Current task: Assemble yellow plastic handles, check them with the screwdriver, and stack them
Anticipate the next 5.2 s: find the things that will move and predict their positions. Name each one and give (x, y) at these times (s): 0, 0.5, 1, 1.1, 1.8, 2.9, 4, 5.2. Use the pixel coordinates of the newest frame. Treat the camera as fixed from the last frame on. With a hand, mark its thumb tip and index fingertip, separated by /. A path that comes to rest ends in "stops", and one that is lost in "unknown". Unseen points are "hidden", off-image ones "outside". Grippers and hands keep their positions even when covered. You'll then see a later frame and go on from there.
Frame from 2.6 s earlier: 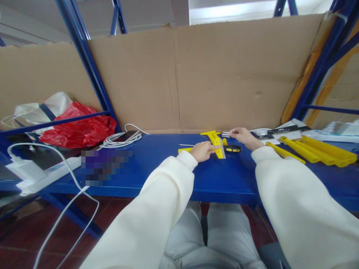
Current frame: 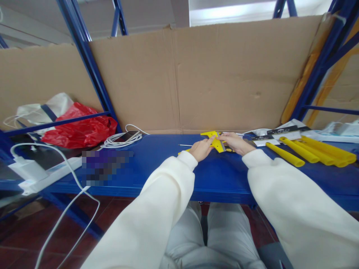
yellow plastic T-shaped scraper: (214, 146) (209, 140) (209, 140) (209, 140) (209, 140) (201, 150) (198, 149) (194, 152)
black and yellow screwdriver: (228, 149) (228, 149) (228, 149) (228, 149) (228, 149) (228, 149) (228, 149) (239, 127)
left hand: (212, 147)/(215, 136) (205, 143)/(210, 134) (204, 143)/(209, 135) (205, 143)/(209, 135) (205, 144)/(209, 134) (210, 145)/(210, 143) (207, 140)/(205, 139) (200, 145)/(202, 143)
right hand: (212, 136)/(215, 140) (235, 133)/(233, 136) (245, 142)/(242, 143) (245, 143)/(242, 143) (244, 143)/(243, 145) (213, 141)/(215, 143) (221, 143)/(225, 142) (249, 111)/(251, 117)

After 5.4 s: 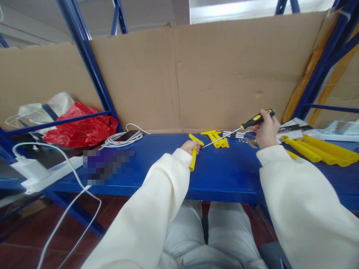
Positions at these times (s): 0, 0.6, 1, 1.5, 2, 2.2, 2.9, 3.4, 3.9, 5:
left hand: (202, 142)/(203, 143) (203, 143)/(202, 143) (204, 143)/(202, 143) (200, 144)/(202, 142) (200, 144)/(200, 142) (199, 142)/(199, 142) (197, 140)/(196, 139) stops
right hand: (261, 111)/(263, 114) (269, 112)/(271, 114) (269, 112)/(271, 114) (268, 112)/(270, 114) (263, 112)/(265, 116) (270, 113)/(265, 115) (265, 114)/(264, 117) (263, 115)/(260, 118) (262, 113)/(265, 118) unknown

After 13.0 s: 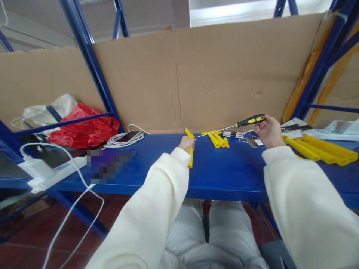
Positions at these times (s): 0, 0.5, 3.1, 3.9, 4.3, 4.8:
yellow plastic T-shaped scraper: (191, 148) (191, 148) (192, 148) (193, 148) (194, 147) (200, 141)
black and yellow screwdriver: (239, 124) (238, 125) (228, 136) (219, 148) stops
left hand: (195, 141)/(196, 139) (195, 141)/(196, 139) (195, 140)/(197, 139) (195, 139)/(198, 137) (197, 143)/(197, 133) (202, 146)/(210, 136)
right hand: (263, 116)/(266, 119) (261, 111)/(265, 121) (239, 127)/(243, 131) (232, 142)/(235, 144) (245, 143)/(238, 139) (241, 143)/(237, 143)

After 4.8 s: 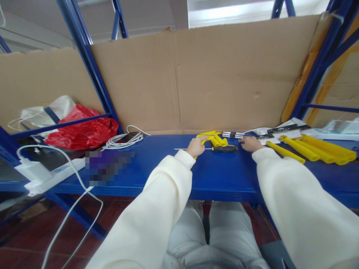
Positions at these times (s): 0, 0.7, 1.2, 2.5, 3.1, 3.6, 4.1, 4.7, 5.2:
yellow plastic T-shaped scraper: (200, 142) (205, 144) (205, 144) (207, 144) (210, 145) (210, 145) (211, 145) (209, 145) (209, 140)
left hand: (202, 147)/(210, 137) (204, 148)/(212, 142) (205, 149)/(212, 142) (205, 148)/(212, 142) (205, 147)/(213, 142) (205, 147)/(213, 141) (207, 149)/(215, 143) (207, 150)/(215, 144) (206, 145)/(213, 140)

